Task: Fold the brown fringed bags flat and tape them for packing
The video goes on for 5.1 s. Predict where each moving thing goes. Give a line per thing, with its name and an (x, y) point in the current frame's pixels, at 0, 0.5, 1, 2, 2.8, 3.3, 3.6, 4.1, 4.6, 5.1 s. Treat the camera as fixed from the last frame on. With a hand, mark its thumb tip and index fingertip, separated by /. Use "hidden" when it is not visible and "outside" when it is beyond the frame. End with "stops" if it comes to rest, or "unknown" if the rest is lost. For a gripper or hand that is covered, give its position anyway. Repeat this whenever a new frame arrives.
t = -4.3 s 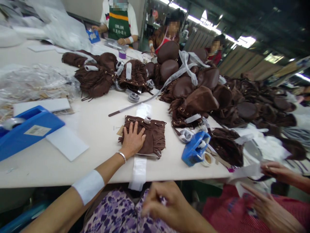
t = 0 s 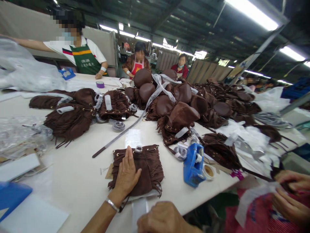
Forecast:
rolled strap in white wrap: (139, 150) (139, 161) (139, 161) (140, 158) (140, 161) (140, 163) (140, 164) (140, 164) (140, 163) hidden
translucent white paper strip: (139, 210) (141, 200) (139, 209) (141, 210) (141, 210) (139, 221) (140, 226) (139, 206) (139, 190) (138, 177)
left hand: (138, 167)/(131, 150) (137, 168)/(141, 156) (137, 168)/(141, 155) (123, 158)/(125, 152) (138, 165)/(141, 154) (140, 166)/(143, 159) (140, 166)/(143, 159) (140, 166)/(142, 159) (139, 166)/(141, 157) (134, 167)/(139, 162)
right hand: (156, 221)/(152, 231) (142, 192)/(140, 196) (144, 197)/(136, 185) (139, 163)/(138, 153) (140, 173)/(137, 157) outside outside unknown

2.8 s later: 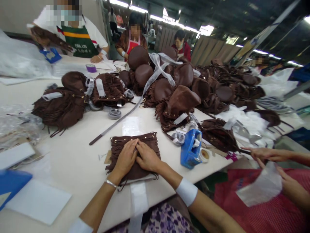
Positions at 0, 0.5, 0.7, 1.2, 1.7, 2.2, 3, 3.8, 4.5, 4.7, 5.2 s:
translucent white paper strip: (139, 197) (138, 199) (139, 202) (138, 186) (137, 173) (136, 162) (137, 162) (138, 150) stops
left hand: (135, 151)/(138, 141) (138, 151)/(140, 145) (138, 152)/(140, 145) (138, 152)/(140, 145) (137, 152)/(139, 143) (132, 153)/(136, 147) (132, 150)/(136, 145) (136, 151)/(137, 146) (136, 153)/(139, 145) stops
right hand: (138, 158)/(134, 143) outside outside unknown

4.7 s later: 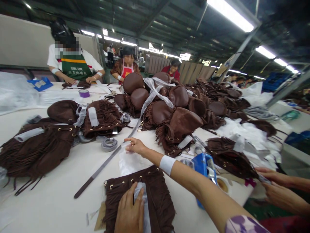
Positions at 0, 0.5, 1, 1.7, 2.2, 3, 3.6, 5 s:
translucent white paper strip: (142, 197) (142, 199) (143, 208) (140, 203) (140, 206) (140, 210) (140, 208) (143, 206)
left hand: (140, 203)/(143, 189) (142, 202)/(144, 190) (142, 203)/(143, 191) (134, 205)/(139, 193) (134, 201)/(135, 188) (130, 205)/(137, 197) (139, 205)/(138, 197) (138, 203)/(139, 186)
right hand: (126, 150)/(124, 141) (125, 148)/(123, 140) (138, 174)/(135, 170) (143, 223)/(141, 223) (145, 224)/(140, 224) outside outside/(140, 231) (147, 161)/(147, 162)

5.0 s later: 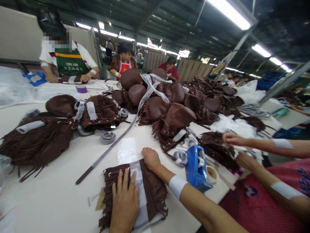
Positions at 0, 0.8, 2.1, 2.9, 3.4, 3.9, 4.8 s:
right hand: (144, 154)/(144, 154) (168, 182)/(165, 177) (211, 181)/(214, 187) (184, 209)/(185, 211) (145, 212)/(142, 213) (140, 219)/(138, 217) (144, 221)/(144, 205)

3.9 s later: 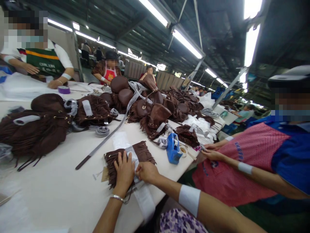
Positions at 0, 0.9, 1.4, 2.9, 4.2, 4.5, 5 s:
left hand: (132, 162)/(131, 154) (132, 162)/(131, 154) (132, 162)/(131, 154) (133, 165)/(130, 154) (136, 159)/(129, 150) (135, 159)/(128, 151) (137, 166)/(131, 155)
right hand: (139, 174)/(137, 174) (141, 176)/(140, 168) (141, 176)/(137, 172) (150, 179)/(152, 174) (142, 160)/(144, 150) (147, 152)/(148, 144) (143, 162)/(142, 152)

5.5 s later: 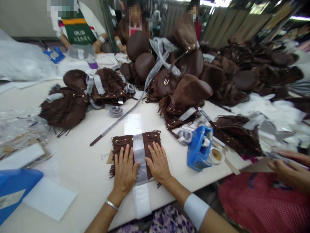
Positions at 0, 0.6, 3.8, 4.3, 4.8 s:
brown fringed bag: (137, 157) (137, 157) hidden (65, 153) (65, 153)
translucent white paper strip: (139, 159) (139, 159) hidden (61, 154) (61, 154)
long strap in white wrap: (119, 120) (119, 120) (144, 100) (149, 101) (149, 100)
left hand: (138, 163)/(133, 149) (137, 153)/(130, 141) unknown
right hand: (147, 159)/(149, 147) (144, 143)/(146, 132) (134, 90)/(136, 91) (141, 95)/(143, 92) (139, 97)/(139, 88)

